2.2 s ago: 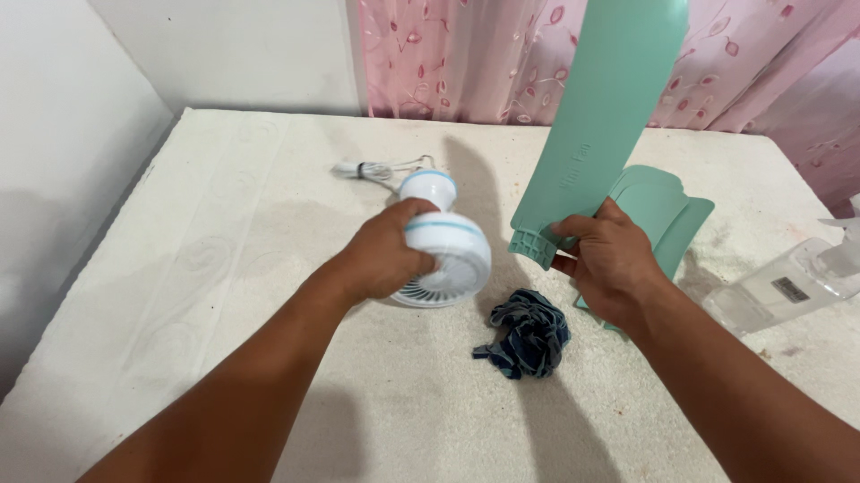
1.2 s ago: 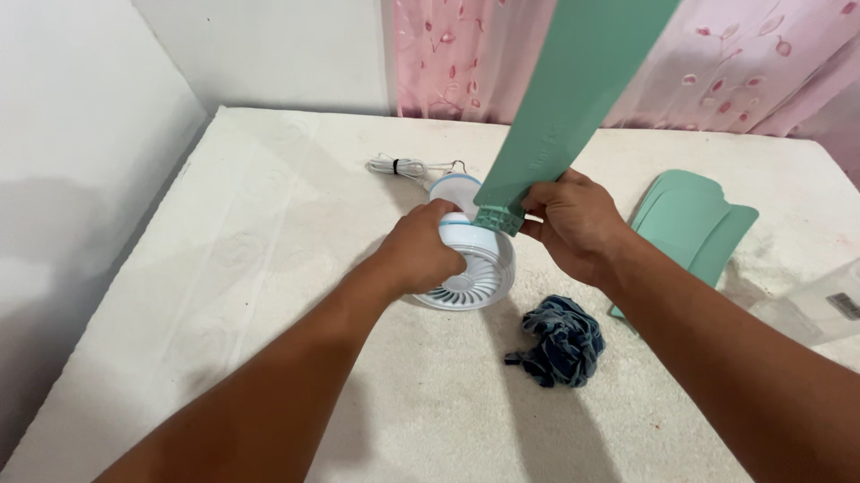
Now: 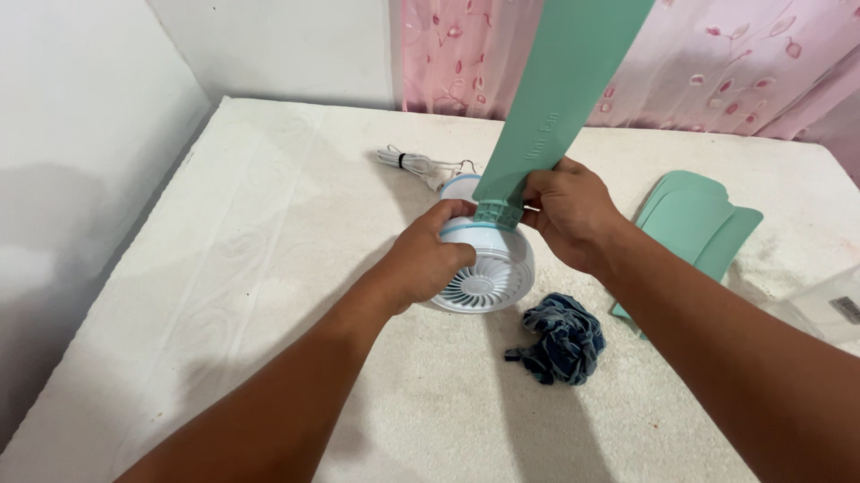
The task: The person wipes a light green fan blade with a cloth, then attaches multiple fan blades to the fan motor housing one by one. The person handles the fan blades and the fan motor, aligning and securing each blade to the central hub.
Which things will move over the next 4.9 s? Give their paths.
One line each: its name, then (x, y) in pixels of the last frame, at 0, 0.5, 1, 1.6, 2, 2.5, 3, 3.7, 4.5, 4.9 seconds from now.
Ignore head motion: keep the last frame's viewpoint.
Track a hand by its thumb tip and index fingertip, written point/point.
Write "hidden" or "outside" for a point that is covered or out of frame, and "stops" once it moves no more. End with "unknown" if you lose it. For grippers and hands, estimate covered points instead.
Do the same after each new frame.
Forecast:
light green fan blade: (564, 78) (563, 80) (559, 80) (551, 80) (520, 83) (475, 80) (463, 76) (338, 130) (335, 142) (333, 143)
left hand: (472, 260)/(472, 211) (477, 260)/(476, 211) (495, 211)/(480, 222) (488, 220)/(495, 218) (471, 225)/(459, 206) (453, 220)/(468, 237) (455, 222)/(469, 241) (455, 227)/(452, 243) (463, 233)/(481, 249) (464, 236)/(472, 247)
right hand: (527, 186)/(514, 164) (525, 194)/(510, 172) (519, 199)/(506, 186) (510, 220)/(498, 206) (500, 220)/(494, 222) (489, 217)/(491, 244) (491, 211)/(489, 243) (475, 230)/(512, 239) (480, 234)/(520, 244) (481, 239)/(518, 243)

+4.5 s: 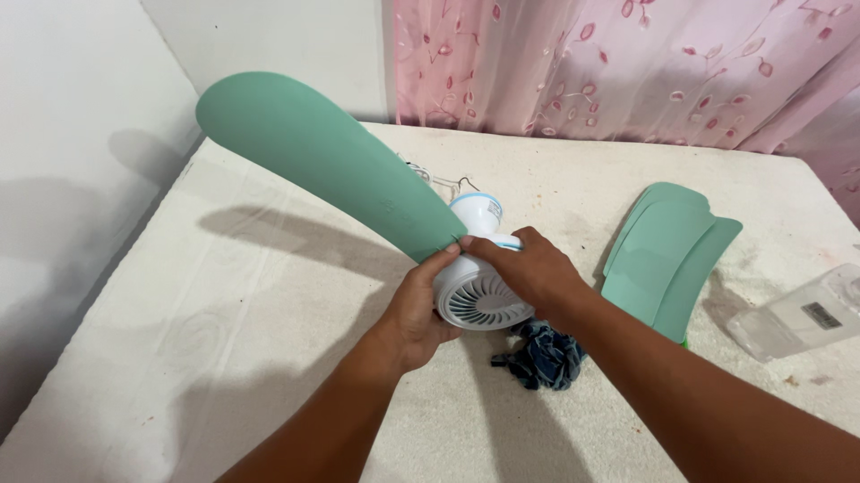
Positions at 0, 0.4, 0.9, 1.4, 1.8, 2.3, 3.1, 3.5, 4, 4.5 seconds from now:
white fan motor housing: (478, 282) (478, 281) (481, 282) (490, 275) (484, 240) (484, 233) (490, 249) stops
light green fan blade: (327, 154) (324, 155) (329, 157) (318, 181) (315, 181) (331, 199) (335, 224) (340, 233) stops
left hand: (453, 244)/(471, 259) (453, 246)/(463, 257) (456, 248)/(460, 263) (445, 256)/(450, 268) (433, 221)/(448, 235) (436, 229)/(439, 244) (446, 251)/(448, 267) (439, 244)/(442, 262) (457, 224)/(444, 236) (614, 294)/(602, 274)
right hand: (470, 244)/(510, 254) (471, 249)/(508, 253) (475, 247)/(519, 248) (492, 301)/(517, 256) (491, 268)/(521, 218) (498, 261)/(525, 202) (522, 271)/(532, 213) (515, 276)/(527, 210) (545, 267)/(554, 224) (634, 304)/(652, 283)

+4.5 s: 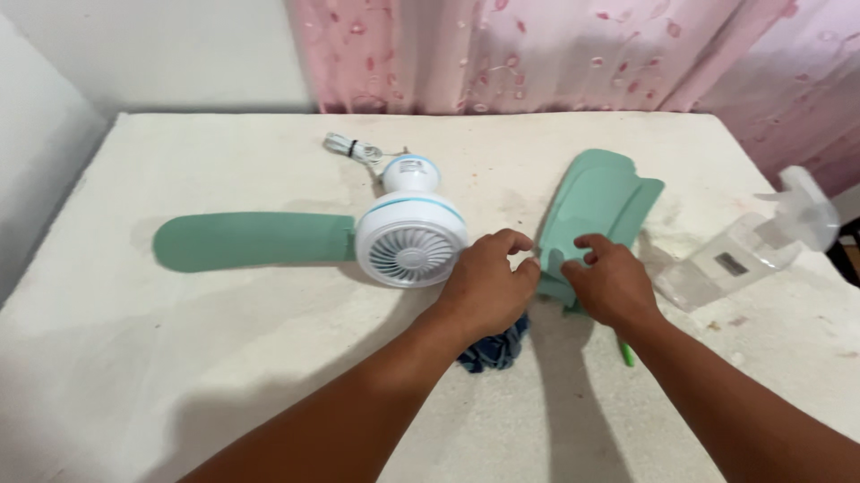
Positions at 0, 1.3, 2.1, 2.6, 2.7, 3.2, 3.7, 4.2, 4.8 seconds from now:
light green fan blade: (587, 215) (587, 163) (434, 86) (414, 110) (399, 110) (374, 72) (374, 59) (349, 68) (326, 75)
left hand: (537, 259)/(528, 241) (538, 211)/(542, 218) (401, 185)/(442, 202) (391, 200)/(425, 207) (404, 215)/(419, 208) (390, 193)/(388, 176) (379, 172)/(384, 163) (370, 179)/(374, 172) (372, 193)/(375, 187)
right hand: (566, 266)/(582, 243) (563, 227)/(568, 212) (449, 224)/(437, 197) (430, 216)/(425, 233) (431, 218)/(426, 233) (428, 188)/(426, 176) (416, 177)/(416, 164) (408, 181)/(409, 164) (410, 188)/(409, 171)

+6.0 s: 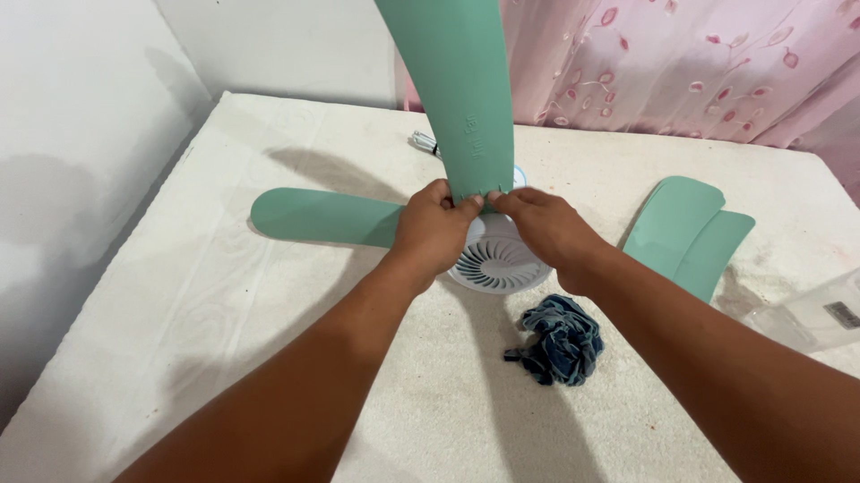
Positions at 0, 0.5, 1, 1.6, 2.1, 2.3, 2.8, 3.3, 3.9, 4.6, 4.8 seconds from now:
light green fan blade: (460, 74) (470, 77) (454, 76) (455, 81) (461, 78) (454, 75) (447, 67) (447, 66) (439, 71) (445, 79) (445, 79)
left hand: (479, 198)/(473, 203) (482, 204)/(477, 206) (480, 211)/(475, 211) (483, 221)/(476, 221) (482, 212)/(477, 214) (477, 212)/(472, 214) (478, 206)/(463, 199) (480, 205)/(459, 206) (477, 216)/(433, 204) (616, 288)/(599, 271) (636, 297)/(611, 276)
right hand: (494, 194)/(494, 207) (498, 200)/(501, 214) (495, 208)/(499, 212) (501, 214)/(501, 218) (504, 228)/(515, 209) (507, 277)/(534, 219) (503, 261)/(537, 222) (503, 266)/(548, 220) (538, 290)/(558, 236) (642, 313)/(649, 292) (652, 322)/(665, 294)

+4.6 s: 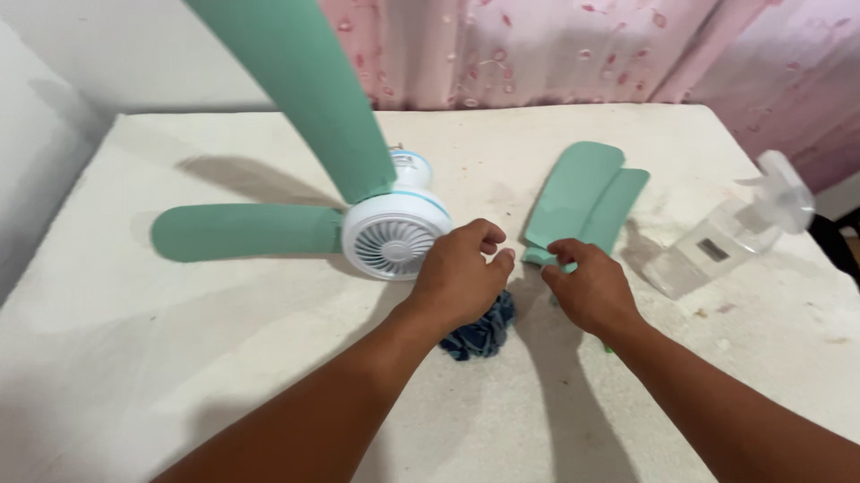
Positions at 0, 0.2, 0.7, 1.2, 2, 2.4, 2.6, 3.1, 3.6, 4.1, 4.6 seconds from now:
light green fan blade: (570, 199) (570, 199) (572, 199) (575, 207) (578, 180) (536, 146) (529, 137) (514, 124) (528, 90) (503, 68) (574, 68)
left hand: (510, 253)/(498, 239) (536, 258)/(517, 241) (548, 267)/(526, 232) (543, 250)/(525, 245) (515, 235)/(509, 234) (457, 225)/(458, 196) (444, 215)/(448, 192) (438, 195)/(440, 183) (477, 225)/(460, 177) (433, 180)/(439, 172) (442, 186)/(443, 172)
right hand: (548, 271)/(556, 250) (561, 278)/(572, 250) (561, 280)/(569, 253) (571, 265)/(578, 255) (535, 248)/(525, 256) (486, 229)/(474, 220) (470, 232)/(460, 220) (478, 188)/(464, 193) (464, 183)/(458, 173) (469, 196)/(474, 195) (471, 191)/(466, 190)

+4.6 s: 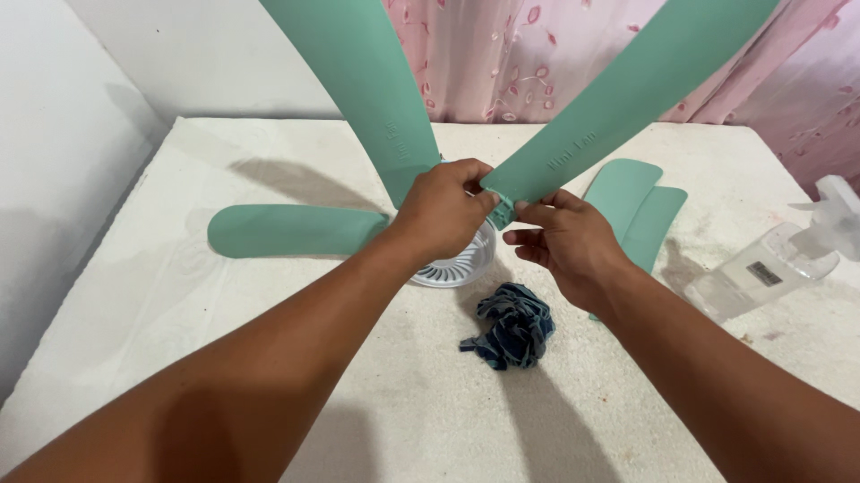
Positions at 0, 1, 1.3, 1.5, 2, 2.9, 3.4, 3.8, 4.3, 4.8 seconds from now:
white fan motor housing: (458, 262) (458, 262) (458, 262) (458, 262) (455, 259) (463, 250) (467, 247) (468, 249) (465, 244) (471, 214)
light green fan blade: (360, 78) (360, 78) (360, 78) (360, 78) (360, 78) (360, 78) (360, 78) (360, 78) (360, 78) (299, 56)
light green fan blade: (632, 89) (649, 120) (656, 132) (662, 138) (661, 137) (640, 148) (637, 146) (636, 147) (644, 138) (630, 83)
left hand: (493, 198)/(494, 184) (478, 203)/(486, 199) (480, 206)/(486, 200) (481, 207)/(486, 202) (465, 232)/(471, 198) (465, 245)/(471, 209) (461, 260)/(475, 207) (440, 239)/(472, 207) (439, 241)/(469, 204) (461, 222)/(476, 161)
right hand: (521, 204)/(515, 203) (515, 215)/(512, 214) (518, 220)/(511, 217) (519, 222)/(509, 220) (523, 223)/(515, 222) (510, 227)/(506, 227) (508, 232)/(508, 238) (498, 239)/(510, 230) (510, 225)/(491, 233) (521, 177)/(499, 199)

